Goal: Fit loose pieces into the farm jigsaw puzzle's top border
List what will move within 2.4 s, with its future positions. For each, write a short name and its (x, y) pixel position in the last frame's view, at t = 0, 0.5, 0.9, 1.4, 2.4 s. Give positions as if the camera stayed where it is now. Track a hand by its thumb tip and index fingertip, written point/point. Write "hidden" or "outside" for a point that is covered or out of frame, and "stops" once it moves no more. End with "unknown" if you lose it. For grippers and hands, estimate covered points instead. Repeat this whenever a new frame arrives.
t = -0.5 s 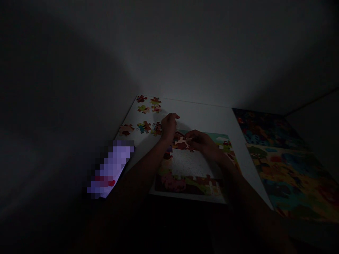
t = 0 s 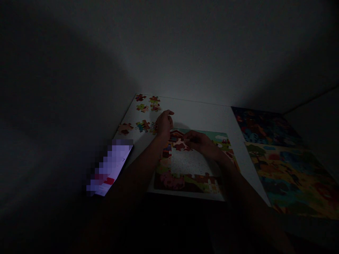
brown and white cow puzzle piece: (180, 145) (177, 149) (178, 149) (202, 122) (200, 122)
left hand: (169, 112)/(171, 115) (168, 110)/(170, 114) (168, 110)/(169, 114) (170, 111)/(171, 115) (183, 127)/(183, 128)
right hand: (185, 143)/(184, 141) (183, 147)/(181, 146) (183, 146)/(182, 145) (206, 123)/(207, 121) (203, 126)/(200, 126)

